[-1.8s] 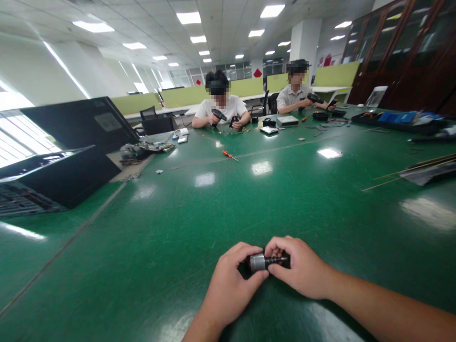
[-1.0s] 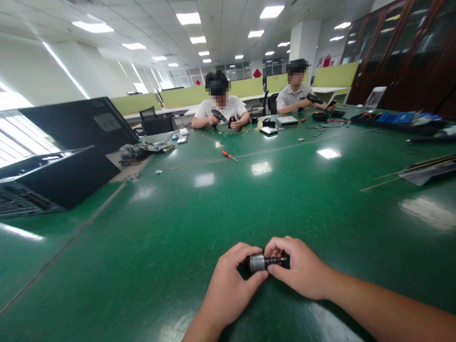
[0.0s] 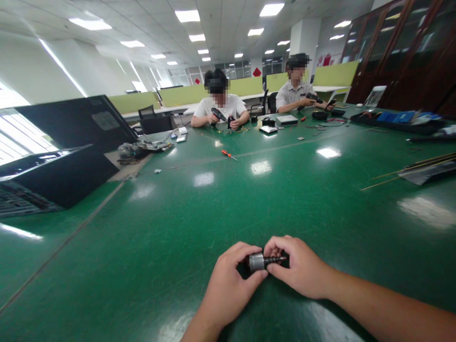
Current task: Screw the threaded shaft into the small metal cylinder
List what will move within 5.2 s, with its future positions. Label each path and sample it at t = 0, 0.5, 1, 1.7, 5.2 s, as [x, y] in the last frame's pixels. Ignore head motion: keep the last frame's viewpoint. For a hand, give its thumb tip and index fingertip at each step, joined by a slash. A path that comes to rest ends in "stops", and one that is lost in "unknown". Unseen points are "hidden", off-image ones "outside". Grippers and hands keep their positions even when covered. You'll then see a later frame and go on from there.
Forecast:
right hand: [273, 268]/[267, 263] [274, 268]/[267, 263] [270, 267]/[264, 261] [267, 265]/[265, 263] outside/[263, 336]

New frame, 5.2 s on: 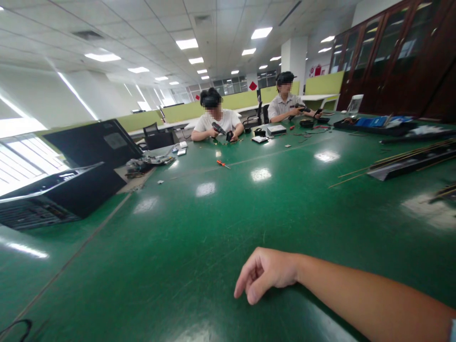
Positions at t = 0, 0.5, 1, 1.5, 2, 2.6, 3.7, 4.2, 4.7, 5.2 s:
metal cylinder with threaded shaft: hidden hidden [163, 296] [235, 248] [239, 252] stops
right hand: [249, 308]/[235, 299] [249, 309]/[236, 299] [244, 264]/[236, 250] [256, 258]/[242, 236] [251, 259]/[243, 249] [248, 257]/[243, 255] stops

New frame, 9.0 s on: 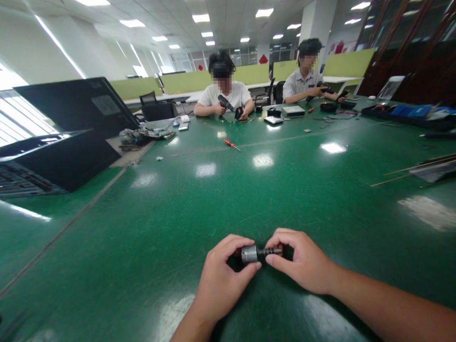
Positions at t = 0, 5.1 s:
left hand: [256, 262]/[257, 247] [219, 280]/[208, 261]
right hand: [270, 259]/[268, 258] [270, 255]/[262, 237]

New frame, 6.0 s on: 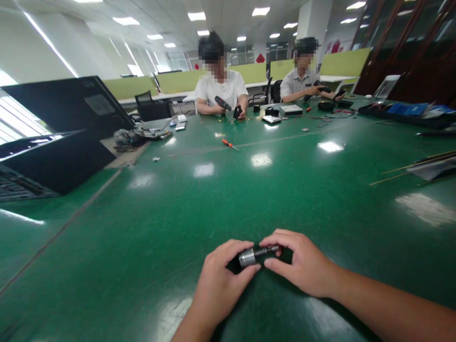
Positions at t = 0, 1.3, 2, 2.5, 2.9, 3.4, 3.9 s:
right hand: [268, 264]/[259, 252] [267, 262]/[265, 260] [269, 265]/[266, 263] stops

